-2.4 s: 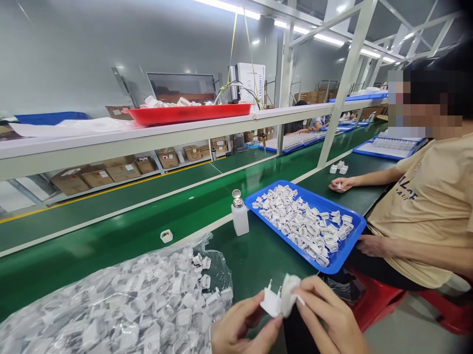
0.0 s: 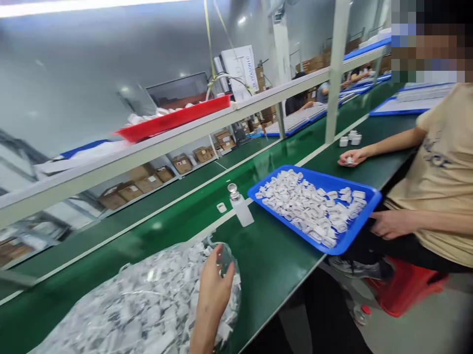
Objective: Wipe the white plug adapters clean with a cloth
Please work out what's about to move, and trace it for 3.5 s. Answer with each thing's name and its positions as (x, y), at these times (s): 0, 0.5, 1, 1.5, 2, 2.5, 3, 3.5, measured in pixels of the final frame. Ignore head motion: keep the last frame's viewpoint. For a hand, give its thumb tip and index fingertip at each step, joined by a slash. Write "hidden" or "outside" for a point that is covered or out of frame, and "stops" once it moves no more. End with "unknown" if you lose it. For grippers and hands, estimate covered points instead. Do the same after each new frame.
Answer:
white wiping cloth: hidden hidden (310, 315) (295, 271) (269, 280) (262, 267) (269, 274) (266, 269)
white plug adapter: hidden hidden (238, 261) (265, 279) stops

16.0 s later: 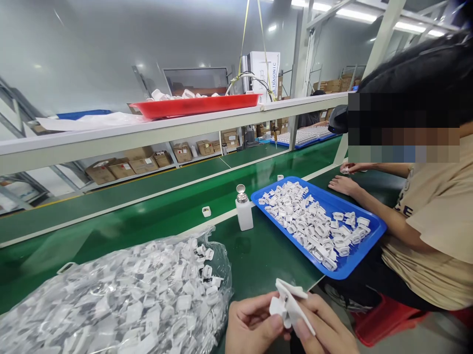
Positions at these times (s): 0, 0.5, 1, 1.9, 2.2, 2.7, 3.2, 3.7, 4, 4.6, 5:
white wiping cloth: hidden (286, 294) (315, 307) (354, 312) (351, 314) (293, 298) (289, 301) (294, 257) (287, 236) (287, 216) (290, 217)
white plug adapter: (278, 308) (289, 307) (300, 307) hidden hidden hidden hidden hidden hidden hidden hidden
white dispenser bottle with metal cap: (244, 211) (244, 211) (244, 211) (244, 211) (244, 211) (244, 211) (244, 211) (244, 211) (243, 209) (256, 199) (259, 197)
left hand: (282, 321)/(283, 298) (280, 310)/(287, 292) (298, 322)/(298, 294) (320, 231)/(322, 209) (332, 284)/(331, 279) (291, 309)/(279, 288) (291, 297)/(286, 299) (254, 237)/(242, 230) (247, 205)/(239, 203) (259, 204)/(267, 187) (259, 201)/(274, 187)

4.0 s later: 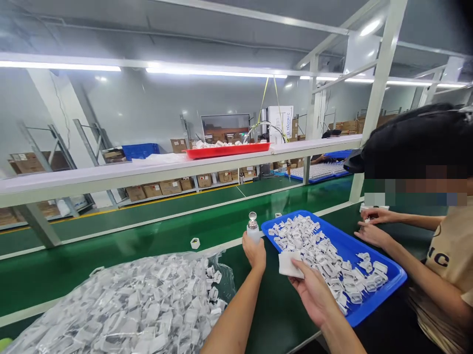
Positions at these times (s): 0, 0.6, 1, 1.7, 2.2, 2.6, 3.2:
white wiping cloth: (290, 265) (291, 245) (293, 246) (292, 245) (290, 246) (292, 249) (280, 275)
white dispenser bottle with metal cap: (253, 235) (264, 226) (266, 223) (265, 221) (262, 224) (263, 241) (254, 239)
left hand: (257, 231)/(250, 229) (266, 230)/(274, 216) (266, 227)/(279, 216) (263, 227)/(280, 215) (262, 229)/(277, 217) (266, 242)/(268, 230) (262, 240)/(251, 233)
right hand: (291, 257)/(290, 254) (298, 232)/(293, 230) (301, 233)/(296, 232) (301, 234)/(296, 232) (300, 234)/(295, 233) (291, 241)/(293, 237) (282, 269)/(281, 267)

